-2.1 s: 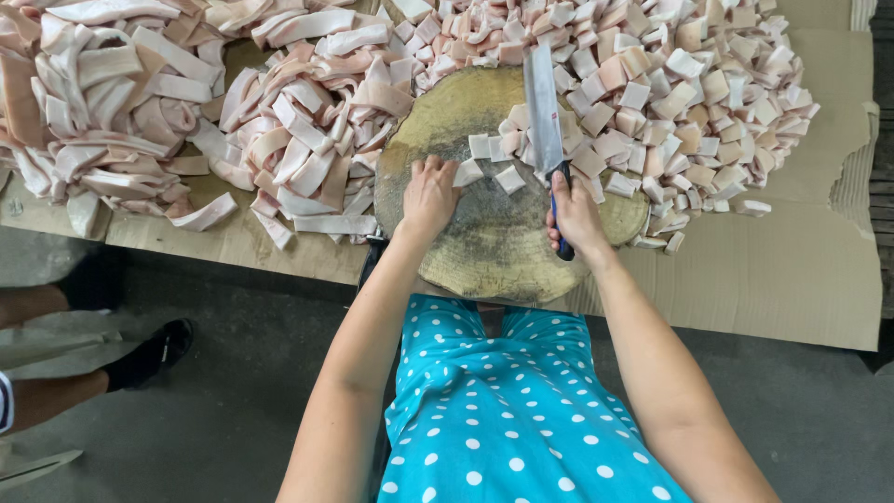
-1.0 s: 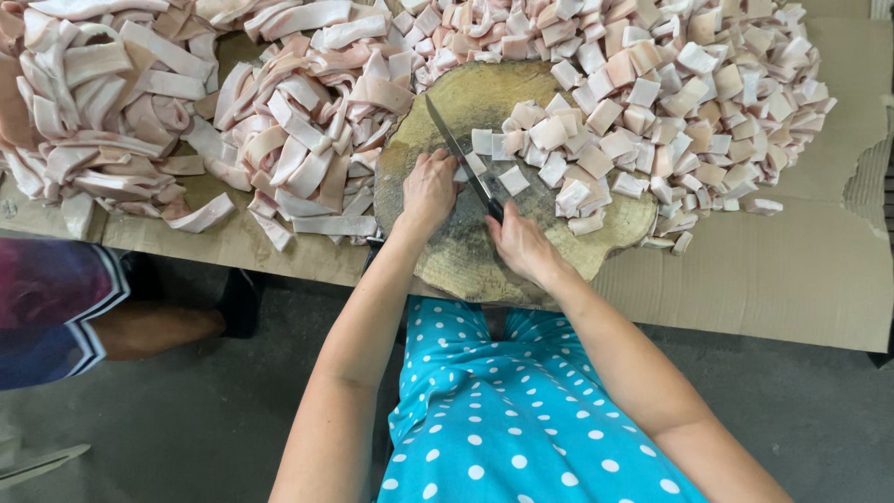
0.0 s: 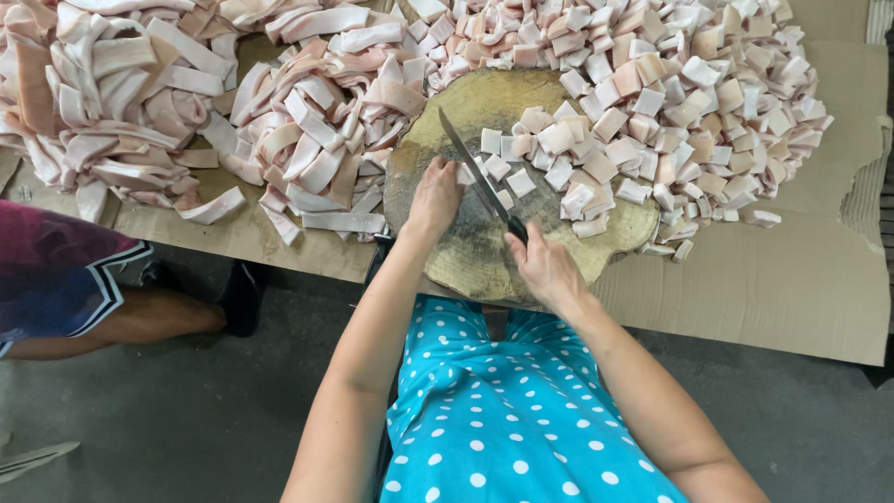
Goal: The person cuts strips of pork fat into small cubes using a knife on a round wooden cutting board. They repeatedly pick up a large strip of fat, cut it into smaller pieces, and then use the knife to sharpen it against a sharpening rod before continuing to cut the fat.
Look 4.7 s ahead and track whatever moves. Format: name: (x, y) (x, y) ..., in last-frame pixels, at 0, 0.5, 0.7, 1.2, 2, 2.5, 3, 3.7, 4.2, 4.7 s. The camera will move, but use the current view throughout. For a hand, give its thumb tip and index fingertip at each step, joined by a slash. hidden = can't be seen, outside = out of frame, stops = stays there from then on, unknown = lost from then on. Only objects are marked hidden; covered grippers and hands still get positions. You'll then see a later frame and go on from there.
large knife with blue handle: (483, 182) (495, 206) (482, 185) (463, 147) (568, 134) (500, 178) (517, 183) (522, 176) (522, 172) (517, 178)
short piece of pork fat: (465, 172) (465, 170) (468, 172) (467, 172) (523, 135) hidden hidden hidden hidden hidden
long strip of pork fat: (320, 169) (320, 169) (320, 169) (320, 169) (320, 169) (320, 169) (329, 165) (459, 179) (447, 184) (442, 183)
left hand: (464, 188)/(456, 167) (465, 184)/(461, 170) (460, 181)/(462, 170) (464, 187)/(467, 164) (505, 153)/(517, 125) (380, 142)/(382, 127) (343, 166)/(324, 163) (478, 183)/(464, 139) (488, 187)/(475, 145) (464, 186)/(463, 156)
right hand: (510, 236)/(525, 231) (513, 255)/(532, 253) (500, 230)/(518, 229) (482, 195)/(501, 193) (570, 176)/(573, 187) (518, 231)/(530, 225) (531, 229)/(546, 226) (535, 232)/(553, 227) (535, 223)/(550, 226) (531, 230)/(545, 223)

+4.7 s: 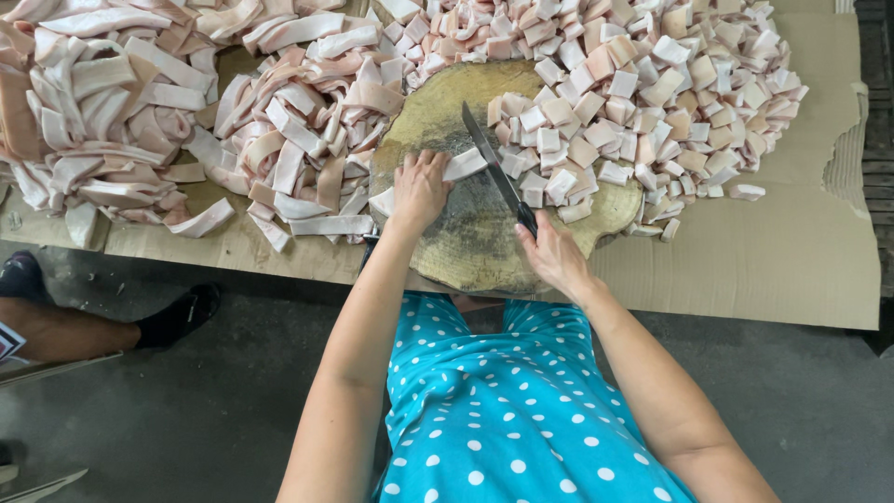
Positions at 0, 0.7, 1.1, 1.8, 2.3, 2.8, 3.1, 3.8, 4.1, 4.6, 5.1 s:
large knife with blue handle: (500, 175) (491, 195) (460, 148) (477, 152) (483, 207) (478, 210) (454, 173) (437, 144) (464, 159) (529, 165) (485, 208)
long strip of pork fat: (425, 182) (412, 190) (405, 187) (401, 188) (422, 183) (416, 187) (416, 185) (413, 190) (422, 180) (437, 182) (446, 166)
left hand: (450, 186)/(447, 157) (463, 181)/(458, 163) (460, 180)/(457, 163) (457, 178)/(446, 153) (430, 200)/(419, 172) (446, 191)/(440, 174) (442, 190)/(439, 171) (444, 191)/(441, 169) (443, 188)/(425, 163) (429, 184)/(434, 168) (438, 162)/(438, 158)
right hand: (517, 225)/(531, 217) (512, 243)/(530, 241) (481, 196)/(499, 196) (499, 197)/(514, 196) (505, 252)/(521, 247) (503, 262)/(522, 256) (478, 220)/(494, 215) (458, 187)/(475, 183) (484, 193)/(499, 198) (541, 218)/(555, 212) (508, 258)/(524, 253)

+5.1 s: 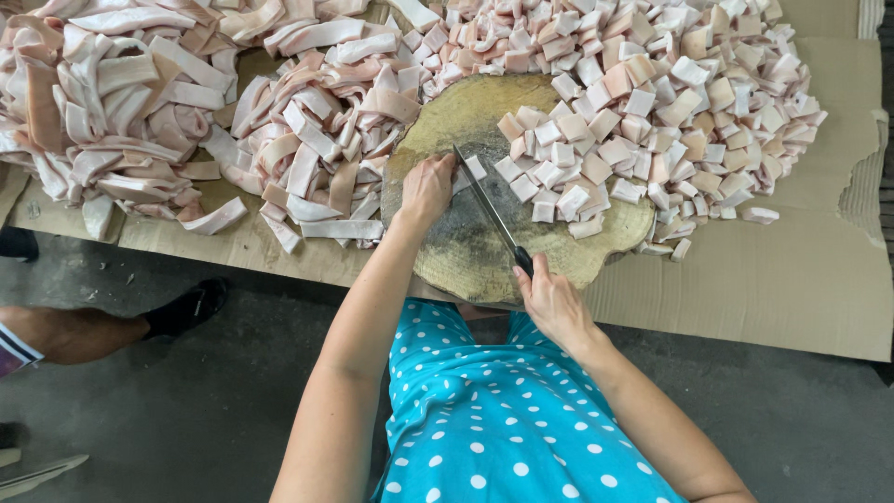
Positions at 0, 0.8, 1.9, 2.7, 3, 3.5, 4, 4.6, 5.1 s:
large knife with blue handle: (496, 219) (455, 158) (487, 204) (464, 168) (449, 148) (488, 164) (494, 220) (470, 180) (452, 147)
left hand: (450, 171)/(450, 167) (451, 182)/(452, 172) (443, 177)/(447, 164) (444, 179)/(452, 170) (444, 181)/(450, 170) (432, 185)/(436, 172) (449, 174)/(452, 166) stops
right hand: (518, 270)/(534, 266) (477, 205)/(495, 202) (510, 253)/(526, 248) (485, 218)/(502, 212) (470, 196)/(489, 191) (506, 209)/(525, 204) (513, 271)/(532, 267) (491, 233)/(507, 230) (470, 199)/(488, 191)

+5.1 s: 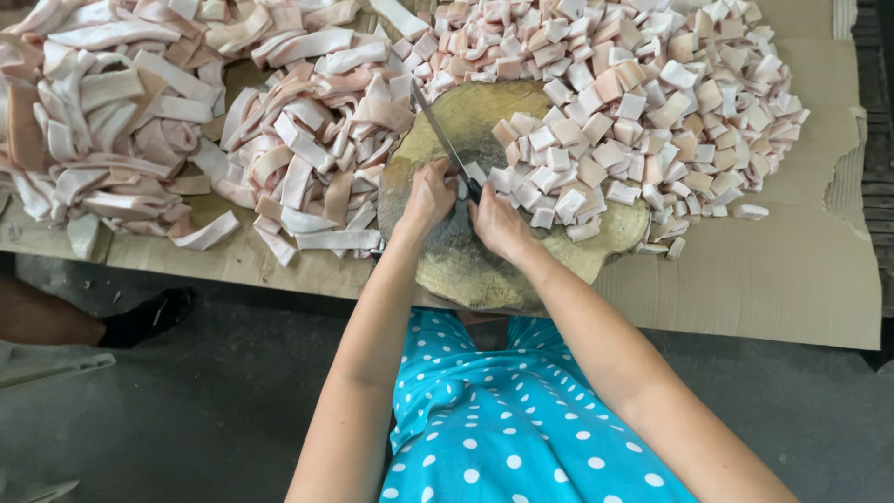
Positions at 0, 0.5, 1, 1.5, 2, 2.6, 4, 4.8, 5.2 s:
large knife with blue handle: (451, 151) (492, 185) (479, 197) (449, 203) (453, 206) (555, 88) outside (528, 158) (657, 21)
sharpening rod with black handle: (379, 253) (379, 253) (379, 253) (382, 245) (341, 246) (469, 159) (536, 153) (483, 93) (566, 120)
long strip of pork fat: (461, 183) (460, 182) (498, 167) stops
left hand: (449, 182)/(455, 170) (449, 174)/(448, 165) (414, 164)/(419, 157) (393, 255)/(371, 246) (344, 292)/(327, 287) (391, 243)/(366, 218) (464, 240)/(463, 224) (442, 219)/(436, 211) (454, 221)/(433, 203)
right hand: (471, 203)/(488, 194) (511, 227)/(523, 230) (501, 248)/(514, 243) (461, 249)/(473, 251) (470, 247)/(485, 235) (540, 175)/(567, 155) (641, 59)/(682, 28) (559, 210)/(569, 192) (617, 113)/(639, 80)

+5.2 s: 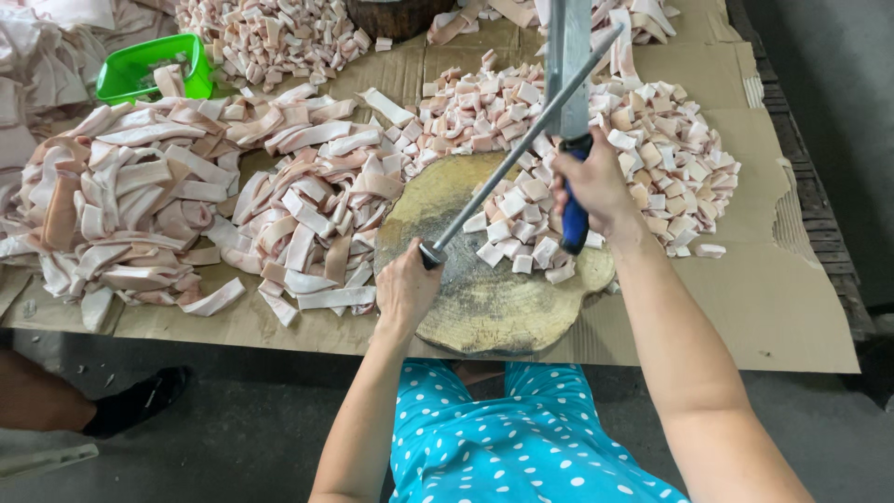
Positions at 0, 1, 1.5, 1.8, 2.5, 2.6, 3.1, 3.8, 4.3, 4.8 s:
large knife with blue handle: (570, 105) (587, 124) (584, 139) (523, 204) (538, 179) (581, 135) (548, 153) (577, 120) (599, 91) (557, 94)
sharpening rod with black handle: (511, 159) (506, 172) (494, 162) (477, 145) (484, 161) (494, 169) (484, 163) (495, 174) (476, 165) (469, 161)
left hand: (439, 259)/(421, 246) (430, 262)/(410, 254) (426, 260)/(409, 256) (419, 247)/(403, 250) (421, 256)/(405, 252) (428, 264)/(413, 256) (423, 256)/(405, 257) (428, 267)/(408, 264) (417, 264)/(399, 259) (415, 267)/(400, 259)
right hand: (554, 165)/(566, 143) (563, 176)/(570, 158) (570, 183)/(580, 162) (539, 248)/(538, 209) (540, 241)/(533, 213) (555, 188)/(563, 171) (551, 204)/(555, 187) (553, 174)/(565, 148) (568, 148)/(586, 126) (547, 161)/(560, 137)

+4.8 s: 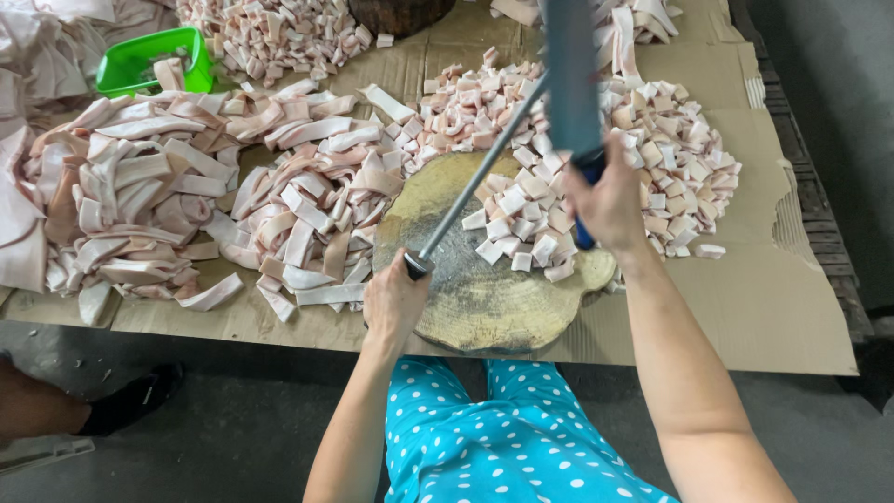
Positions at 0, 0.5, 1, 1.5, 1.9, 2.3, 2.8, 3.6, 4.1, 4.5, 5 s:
large knife with blue handle: (576, 105) (536, 136) (503, 180) (499, 220) (502, 204) (612, 87) (639, 71) (540, 214) (564, 199) (635, 126) (641, 128)
sharpening rod with black handle: (485, 168) (480, 161) (489, 155) (481, 150) (480, 159) (502, 186) (510, 183) (481, 145) (495, 157) (523, 185) (515, 188)
left hand: (428, 271)/(413, 262) (423, 271)/(409, 264) (428, 271)/(411, 264) (425, 270)/(408, 255) (428, 272)/(412, 259) (442, 283)/(426, 268) (444, 276)/(423, 260) (411, 246)/(394, 249) (425, 258)/(403, 252) (431, 273)/(415, 261) (426, 278)/(409, 268)
right hand: (563, 169)/(577, 146) (559, 210)/(565, 185) (550, 237)/(547, 213) (551, 255)/(542, 219) (549, 234)/(560, 199) (583, 157)/(603, 133) (595, 143)/(611, 118) (569, 268)/(563, 245) (578, 256)/(572, 215) (612, 182)/(622, 167) (614, 180)/(626, 170)

